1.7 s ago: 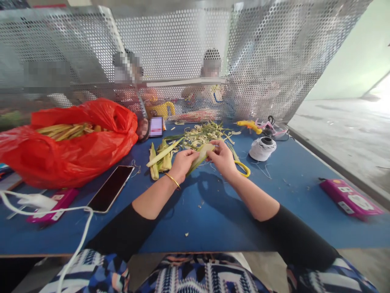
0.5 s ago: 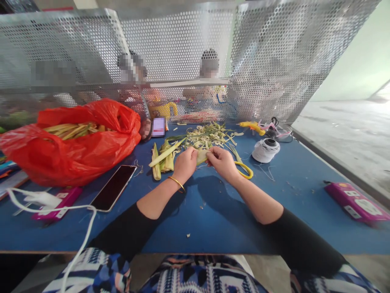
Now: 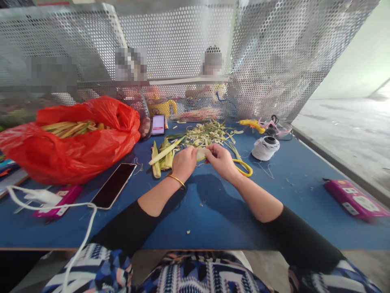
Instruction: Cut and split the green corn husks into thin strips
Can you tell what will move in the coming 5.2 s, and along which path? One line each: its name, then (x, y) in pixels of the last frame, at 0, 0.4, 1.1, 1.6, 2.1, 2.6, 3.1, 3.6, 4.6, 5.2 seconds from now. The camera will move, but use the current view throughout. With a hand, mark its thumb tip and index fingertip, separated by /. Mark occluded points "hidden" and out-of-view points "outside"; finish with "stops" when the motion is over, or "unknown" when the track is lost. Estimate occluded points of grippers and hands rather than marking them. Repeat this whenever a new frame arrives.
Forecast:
green corn husk: (201, 154) (197, 149) (181, 141) (193, 146) (190, 147) (195, 150) (192, 154) (194, 161) (198, 159) (199, 155)
red and yellow scissors: (239, 165) (226, 165) (220, 167) (217, 170) (216, 169) (218, 168) (223, 166) (222, 173) stops
left hand: (195, 149)/(194, 156) (190, 146)/(189, 152) (175, 139)/(175, 144) (186, 143)/(186, 150) (186, 143)/(186, 151) (192, 146)/(189, 156) (193, 146)/(193, 151) (198, 148)/(196, 149) (204, 157)/(196, 161) (200, 159)/(198, 163)
right hand: (204, 152)/(204, 153) (234, 171)/(232, 165) (206, 172)/(210, 164) (203, 170)/(208, 172) (204, 169)/(210, 174) (204, 168)/(215, 174) (217, 164)/(223, 163) (203, 152)/(210, 151) (202, 154)/(207, 157) (197, 157)/(204, 162)

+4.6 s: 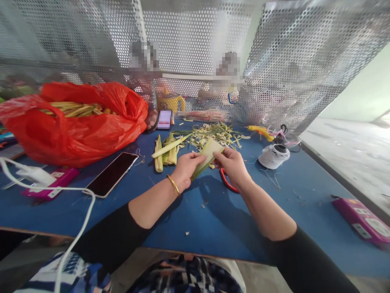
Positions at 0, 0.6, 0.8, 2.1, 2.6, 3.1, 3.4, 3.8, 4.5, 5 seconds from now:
green corn husk: (205, 157) (207, 153) (208, 151) (207, 147) (209, 151) (206, 146) (205, 146) (212, 152) (214, 149) (210, 151)
left hand: (212, 156)/(203, 160) (208, 158)/(205, 162) (206, 155)/(204, 160) (202, 152)/(200, 159) (205, 154)/(201, 161) (200, 151)/(198, 158) (200, 151)/(198, 157) (207, 159)/(204, 164) (194, 140)/(191, 147) (209, 148)/(207, 157)
right hand: (211, 152)/(215, 156) (205, 154)/(212, 161) (206, 156)/(211, 161) (233, 140)/(232, 150) (206, 155)/(212, 162) (229, 146)/(233, 151) (244, 147)/(244, 146) (226, 146)/(224, 130) (229, 147)/(230, 150) (220, 152)/(220, 155)

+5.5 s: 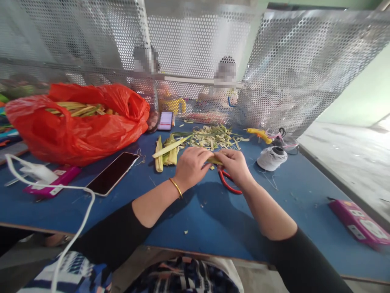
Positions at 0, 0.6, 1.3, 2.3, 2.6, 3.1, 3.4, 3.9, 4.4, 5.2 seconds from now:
green corn husk: (214, 160) (211, 165) (205, 163) (206, 166) (209, 169) (209, 172) (206, 177) (204, 177) stops
left hand: (211, 161)/(213, 158) (217, 158)/(209, 154) (203, 154)/(201, 150) (207, 157)/(202, 152) (211, 160)/(207, 153) (212, 163)/(209, 157) (212, 156)/(208, 158) stops
right hand: (212, 150)/(217, 162) (210, 153)/(214, 155) (213, 154)/(215, 156) (244, 145)/(242, 146) (232, 142)/(232, 144) (211, 155)/(218, 156) (207, 158)/(212, 158) (209, 155)/(212, 158) stops

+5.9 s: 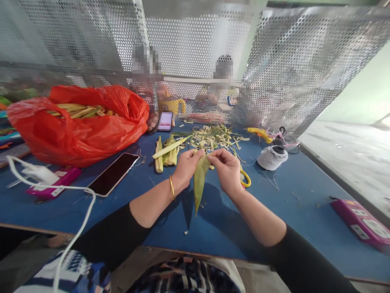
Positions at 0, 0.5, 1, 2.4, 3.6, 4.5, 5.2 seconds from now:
green corn husk: (200, 178) (200, 177) (198, 176) (188, 167) (205, 175) (207, 181) (207, 183)
bunch of thin corn husk strips: hidden hidden hidden (269, 145) (222, 154) (221, 154) (218, 153)
left hand: (207, 148)/(200, 159) (206, 147)/(197, 159) (201, 146)/(194, 157) (186, 144)/(186, 150) (212, 155)/(203, 158) (209, 156)/(206, 160) (209, 159)/(207, 162)
right hand: (207, 156)/(210, 158) (205, 158)/(209, 162) (201, 162)/(205, 165) (252, 144)/(245, 150) (207, 154)/(212, 157) (206, 158)/(210, 159) (208, 158)/(212, 163)

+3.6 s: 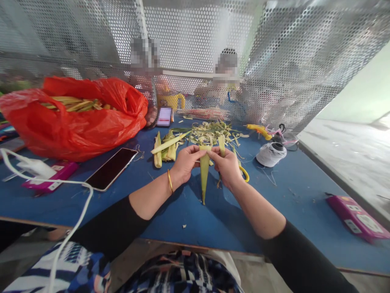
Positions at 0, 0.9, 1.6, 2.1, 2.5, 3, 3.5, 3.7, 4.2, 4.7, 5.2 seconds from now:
green corn husk: (204, 171) (206, 177) (205, 178) (207, 176) (203, 175) (203, 173) (192, 163) (193, 165) (204, 177) (206, 173) (208, 177)
bunch of thin corn husk strips: (222, 150) (220, 150) (218, 149) (222, 149) (222, 151) (217, 155) (286, 180) (295, 153) (221, 159) stops
left hand: (211, 150)/(202, 154) (208, 152)/(205, 156) (208, 155)/(206, 158) (211, 150)/(205, 156) (205, 149)/(201, 155) (200, 149)/(199, 154) (188, 146)/(188, 151) (192, 146)/(191, 150) (211, 154)/(204, 157) (212, 157)/(203, 157) (208, 154)/(204, 157)
right hand: (206, 150)/(211, 153) (205, 153)/(209, 155) (207, 154)/(211, 159) (207, 152)/(211, 154) (206, 153)/(209, 153) (206, 156)/(210, 161) (270, 162)/(264, 171) (284, 139)/(270, 147) (204, 152)/(211, 157) (207, 151)/(212, 156) (206, 154)/(211, 158)

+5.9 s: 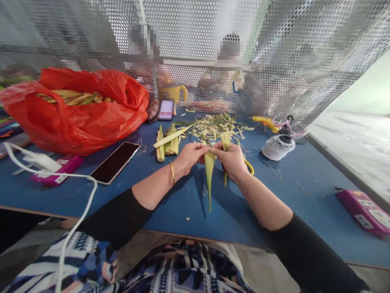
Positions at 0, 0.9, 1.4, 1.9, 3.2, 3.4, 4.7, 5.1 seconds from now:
green corn husk: (210, 173) (210, 170) (202, 154) (196, 150) (195, 169) (195, 170) (193, 166) (197, 167)
bunch of thin corn husk strips: (226, 149) (223, 148) (237, 159) (321, 193) (217, 153) (216, 154) (209, 141) (209, 145)
left hand: (211, 149)/(210, 152) (211, 147)/(210, 151) (198, 143)/(197, 147) (191, 140)/(192, 143) (215, 141)/(207, 151) (222, 147)/(213, 152) (207, 132)/(204, 144) (216, 134)/(213, 146)
right hand: (206, 147)/(214, 150) (210, 147)/(214, 152) (215, 154)/(216, 160) (292, 175)/(288, 188) (209, 157)/(210, 155) (205, 159)/(209, 159) (210, 147)/(208, 156) (208, 145)/(210, 159)

